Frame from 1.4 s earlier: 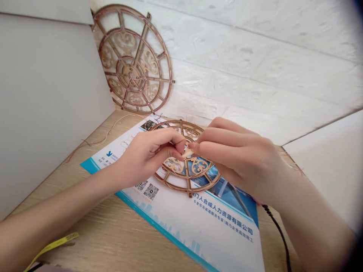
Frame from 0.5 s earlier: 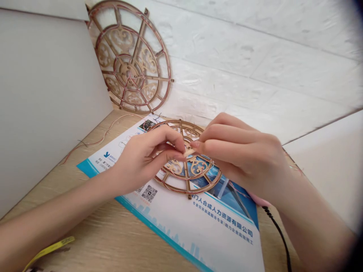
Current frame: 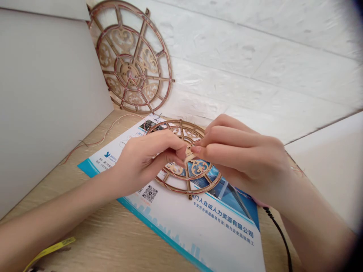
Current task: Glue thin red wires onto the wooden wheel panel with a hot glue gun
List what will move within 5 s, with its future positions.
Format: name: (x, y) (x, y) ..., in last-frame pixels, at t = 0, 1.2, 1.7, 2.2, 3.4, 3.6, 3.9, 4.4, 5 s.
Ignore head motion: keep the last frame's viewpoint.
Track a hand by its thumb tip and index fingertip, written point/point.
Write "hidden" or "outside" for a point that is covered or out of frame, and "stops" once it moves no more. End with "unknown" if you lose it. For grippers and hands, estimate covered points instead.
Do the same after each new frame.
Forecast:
thin wooden stick: (191, 151) (197, 143) (195, 145) (194, 147) (191, 153) (195, 151) (187, 152) stops
left hand: (172, 151)/(184, 161) (182, 151)/(182, 163) (181, 143)/(180, 155) (184, 151)/(189, 158) (184, 157)/(178, 168) (184, 150)/(180, 163) (181, 148)/(181, 160) (182, 147)/(180, 157) (177, 145)/(178, 157)
right hand: (199, 152)/(211, 172) (202, 147)/(202, 164) (206, 135)/(213, 157) (205, 138)/(215, 161) (201, 147)/(205, 167) (202, 145)/(204, 157) (187, 153)/(188, 162) (186, 154)/(189, 160) (183, 150)/(199, 160)

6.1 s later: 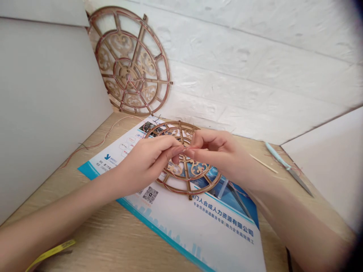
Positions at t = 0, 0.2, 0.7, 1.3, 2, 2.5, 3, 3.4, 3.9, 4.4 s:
thin wooden stick: hidden hidden (185, 152) (181, 150) (180, 139) (213, 119) (215, 118) (216, 120) (219, 122) (238, 118)
left hand: (177, 147)/(179, 161) (179, 147)/(179, 162) (179, 151)/(178, 158) (174, 150)/(171, 159) (178, 133)/(174, 145) (205, 118)/(211, 131) (207, 122)/(209, 130) (209, 125)/(210, 132) (215, 126)/(211, 133) (211, 114)/(209, 125)
right hand: (184, 154)/(202, 159) (180, 154)/(198, 158) (186, 152)/(189, 160) (189, 151)/(190, 163) (187, 143)/(189, 154) (214, 126)/(219, 135) (226, 125)/(228, 138) (225, 126)/(230, 139) (220, 125)/(222, 136) (241, 119)/(249, 128)

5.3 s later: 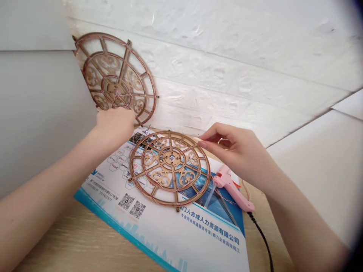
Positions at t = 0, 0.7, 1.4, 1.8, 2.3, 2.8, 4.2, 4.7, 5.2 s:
thin wooden stick: (197, 139) (196, 143) (200, 142) (197, 143) (197, 142) (216, 136) (211, 144) (210, 145) (200, 139)
left hand: (148, 124)/(142, 119) (188, 142)/(186, 148) (194, 141)/(192, 149) (186, 149)/(182, 152) (186, 148)/(184, 150) (175, 116)/(175, 123) (155, 117)/(146, 127) (196, 131)/(190, 147) (193, 134)/(188, 149)
right hand: (199, 141)/(200, 146) (200, 143)/(196, 149) (207, 144)/(210, 154) (207, 147)/(206, 158) (211, 146)/(210, 158) (216, 141)/(219, 151) (202, 130)/(202, 144) (200, 128)/(206, 140) (202, 134)/(202, 146)

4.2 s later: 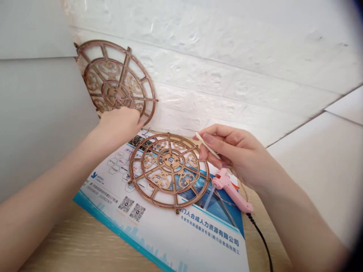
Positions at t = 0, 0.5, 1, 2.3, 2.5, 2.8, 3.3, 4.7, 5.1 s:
thin wooden stick: (208, 147) (208, 147) (197, 142) (195, 142) (195, 141) (201, 138) (201, 137) (196, 141) (203, 132)
left hand: (154, 121)/(145, 130) (194, 134)/(188, 150) (191, 137)/(186, 152) (191, 139)/(184, 150) (190, 137)/(184, 148) (192, 132)/(191, 145) (192, 137)/(191, 147) (184, 138)/(187, 145) (175, 127)/(178, 134)
right hand: (199, 134)/(200, 147) (198, 132)/(203, 143) (200, 137)/(200, 148) (195, 139)/(197, 151) (196, 138)/(199, 151) (199, 132)/(205, 150) (201, 134)/(208, 151) (192, 138)/(199, 148) (198, 134)/(202, 140)

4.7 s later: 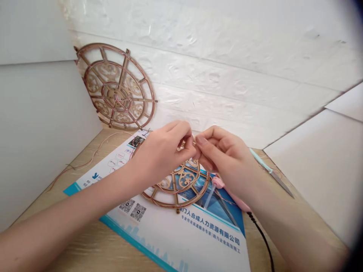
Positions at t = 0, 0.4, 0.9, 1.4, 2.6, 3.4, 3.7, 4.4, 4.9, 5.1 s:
thin wooden stick: (195, 141) (201, 132) (202, 132) (202, 135) (200, 135) (196, 134) (198, 135) (255, 184) (243, 178) (197, 171)
pink hot glue gun: (225, 188) (225, 188) (225, 188) (225, 188) (225, 188) (225, 188) (225, 188) (229, 185) (219, 164) (182, 161)
left hand: (183, 138)/(186, 145) (174, 127)/(177, 134) (192, 130)/(194, 135) (193, 132)/(197, 137) (189, 132)/(198, 137) (192, 131)/(193, 135) (196, 133)/(194, 139) (217, 213)/(201, 223) (229, 215)/(221, 205) (182, 172)/(190, 179)
right hand: (191, 138)/(198, 148) (196, 134)/(200, 139) (199, 132)/(196, 142) (202, 133)/(208, 147) (197, 134)/(204, 149) (197, 138)/(193, 142) (201, 140)/(193, 143) (235, 183)/(243, 183) (224, 182)/(232, 182) (184, 180)/(193, 182)

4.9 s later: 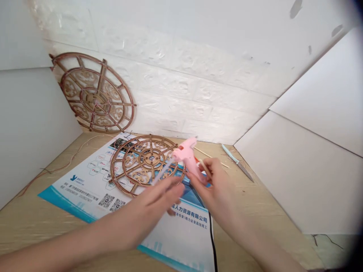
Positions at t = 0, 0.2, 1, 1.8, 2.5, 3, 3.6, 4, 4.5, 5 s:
thin wooden stick: (204, 166) (167, 164) (184, 140) (184, 154) (185, 153) stops
pink hot glue gun: (188, 157) (155, 156) (127, 150) (127, 157) stops
left hand: (184, 191)/(186, 189) (153, 164)/(163, 172) (136, 152)/(122, 171) (133, 159)/(130, 182) (130, 159)/(128, 183) (130, 159)/(130, 182) (129, 160)/(125, 188) (130, 160)/(124, 191) (130, 160)/(128, 188) (130, 159)/(129, 189)
right hand: (190, 171)/(197, 171) (157, 172)/(163, 173) (180, 141)/(173, 136) (176, 153)/(175, 156) (179, 153)/(175, 155) (179, 152)/(176, 154) (179, 153)/(176, 154) (180, 154)/(177, 156) (182, 154)/(179, 162) (183, 153)/(180, 160)

